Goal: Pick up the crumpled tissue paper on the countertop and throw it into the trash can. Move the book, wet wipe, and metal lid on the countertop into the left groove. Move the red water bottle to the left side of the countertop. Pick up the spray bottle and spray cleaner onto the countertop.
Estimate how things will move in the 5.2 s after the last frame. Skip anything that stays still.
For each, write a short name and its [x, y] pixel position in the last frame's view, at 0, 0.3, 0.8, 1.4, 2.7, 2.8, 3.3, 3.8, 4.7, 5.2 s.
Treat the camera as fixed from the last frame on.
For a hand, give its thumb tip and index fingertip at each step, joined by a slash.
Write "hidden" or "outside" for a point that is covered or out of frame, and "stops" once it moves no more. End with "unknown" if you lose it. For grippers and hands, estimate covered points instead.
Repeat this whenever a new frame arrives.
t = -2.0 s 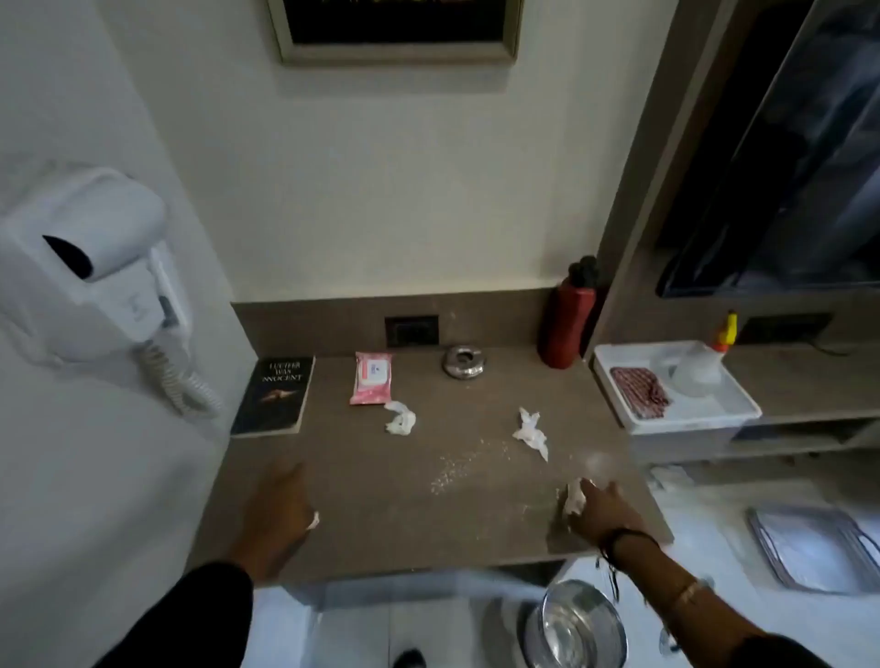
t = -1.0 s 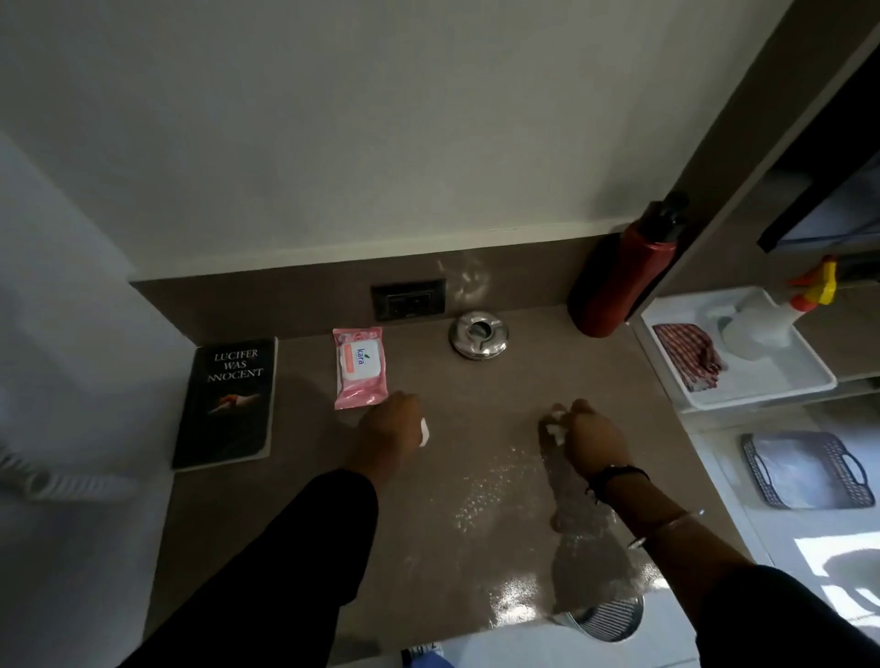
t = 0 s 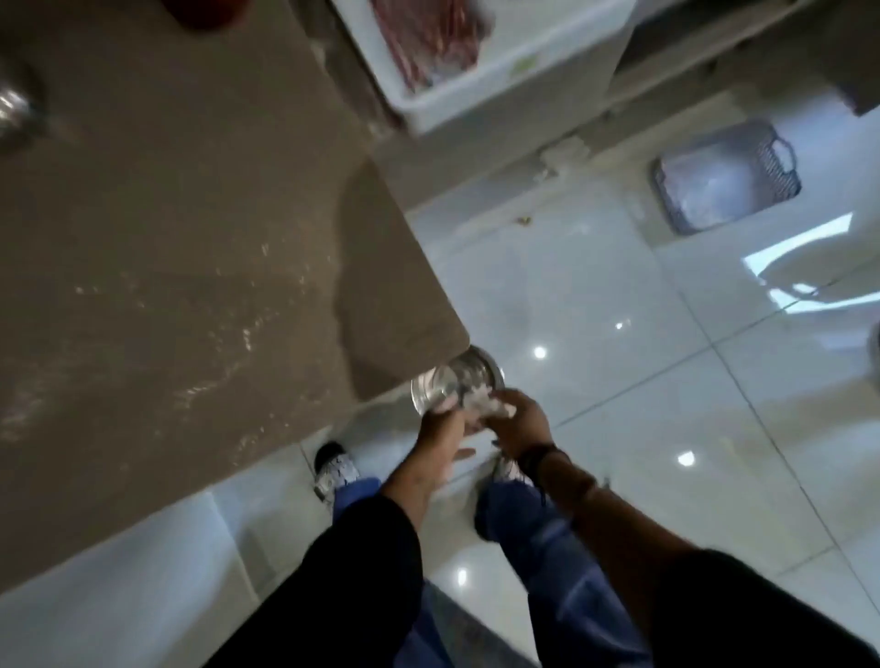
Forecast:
crumpled white tissue: [484, 405] [430, 390] hidden hidden hidden hidden hidden hidden hidden hidden
round metal lid: [14, 105] [14, 105] [14, 105] outside outside stops
red water bottle: [206, 11] [206, 11] [206, 11] [206, 11] outside outside outside outside outside outside
spray bottle with yellow nozzle: outside outside outside outside outside outside outside outside outside [260, 274]
left hand: [467, 406]/[474, 397] [448, 444]/[446, 405] outside outside outside outside outside outside [232, 106]/[119, 41] outside/[25, 75]
right hand: [483, 419]/[484, 399] [522, 364]/[516, 349] outside outside outside outside outside outside outside outside

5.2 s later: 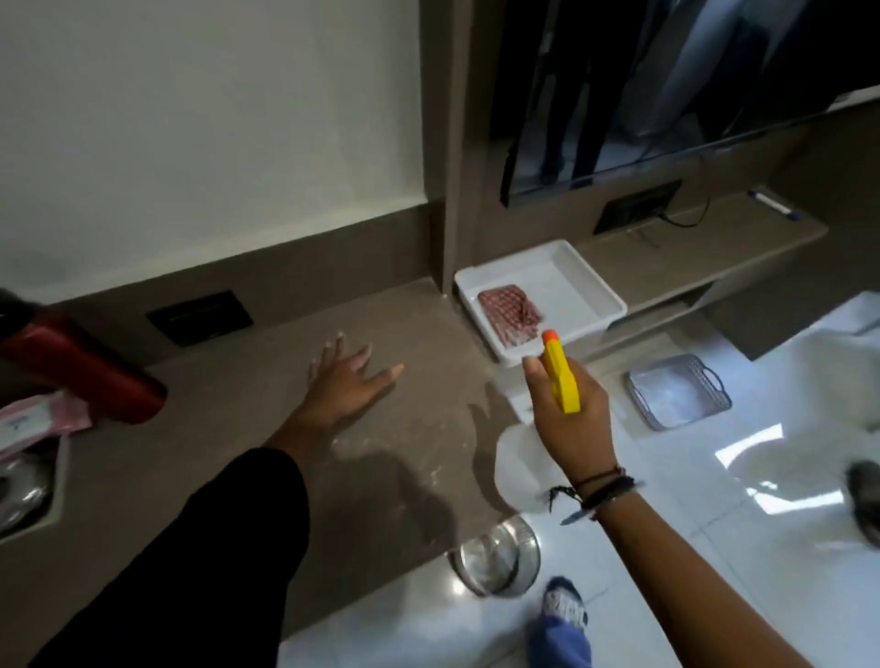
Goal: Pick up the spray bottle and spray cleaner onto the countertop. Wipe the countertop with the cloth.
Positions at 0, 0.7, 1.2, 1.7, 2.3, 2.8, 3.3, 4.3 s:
spray bottle with yellow nozzle: [539, 441] outside outside [590, 347] [567, 256] [564, 263] stops
red checkered cloth: [510, 314] [510, 314] [510, 314] [510, 314] [510, 314] [503, 305] [524, 293] [469, 444]
left hand: [401, 367]/[368, 346] [108, 603]/[115, 577] [113, 511]/[120, 482] [450, 373]/[407, 344] [459, 362]/[405, 332] [457, 361]/[403, 332] [459, 365]/[402, 336] [176, 563]/[160, 531]
right hand: [530, 360]/[531, 380] [349, 539]/[336, 582] [230, 584]/[229, 635] [593, 285]/[585, 292] [560, 219]/[563, 225] [517, 298]/[523, 294] [524, 293]/[526, 289] [442, 451]/[461, 414]

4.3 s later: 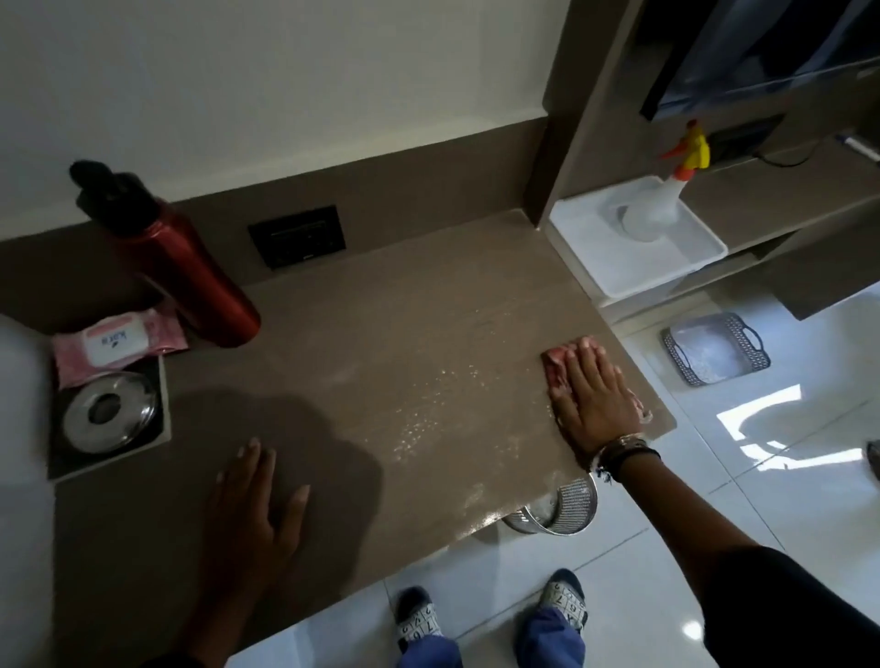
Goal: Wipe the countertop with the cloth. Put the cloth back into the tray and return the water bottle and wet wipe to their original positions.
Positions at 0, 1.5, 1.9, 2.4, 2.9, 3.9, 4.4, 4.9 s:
red checkered cloth: [580, 383] [479, 306] [434, 384] [310, 441] [547, 411] [630, 268] [612, 235] [603, 245]
left hand: [302, 488]/[271, 458] [296, 485]/[271, 455] [290, 486]/[266, 448] [268, 486]/[216, 449] [274, 495]/[230, 462] [626, 273]/[628, 270] [612, 239]/[624, 235] [377, 318]/[348, 314]
right hand: [559, 388]/[573, 352] [442, 307]/[460, 278] [417, 412]/[406, 378] [291, 479]/[282, 436] [480, 443]/[519, 384] [658, 248]/[641, 248] [624, 242]/[623, 246] [430, 265]/[435, 239]

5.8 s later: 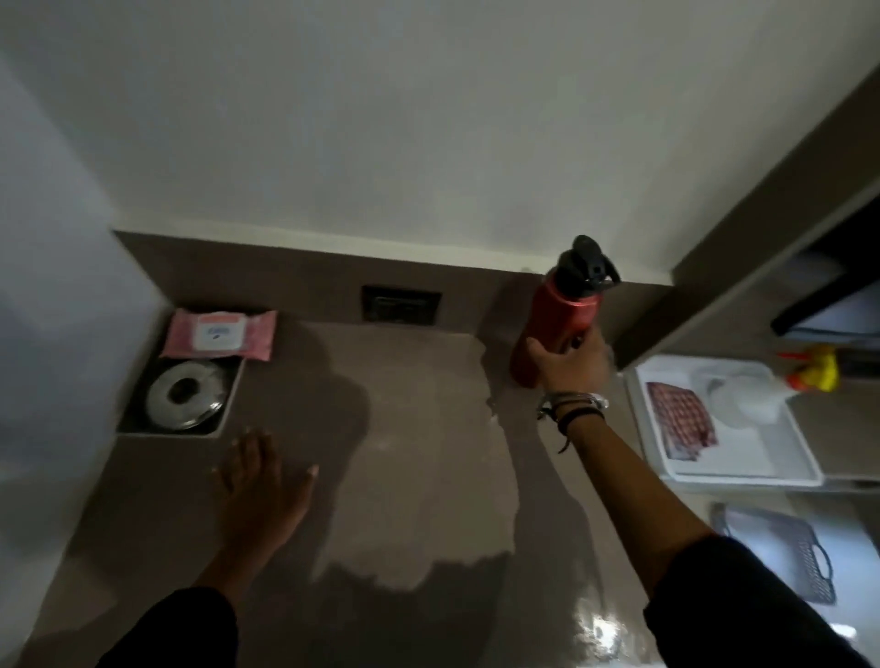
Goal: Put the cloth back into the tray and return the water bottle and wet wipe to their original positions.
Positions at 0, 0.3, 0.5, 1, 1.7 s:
pink wet wipe pack: [220, 335] [220, 335] [220, 335] [202, 337] [464, 355]
round metal lid: [187, 395] [187, 395] [187, 395] [187, 395] [345, 362]
red water bottle: [561, 317] [630, 311] [619, 310] [523, 354] [523, 354]
left hand: [314, 472]/[269, 446] [311, 462]/[261, 441] [306, 470]/[258, 445] [240, 450]/[203, 414] [369, 392]/[343, 353]
right hand: [528, 340]/[564, 325] [592, 328]/[632, 323] [565, 340]/[625, 348] [221, 367]/[205, 325] [433, 378]/[470, 365]

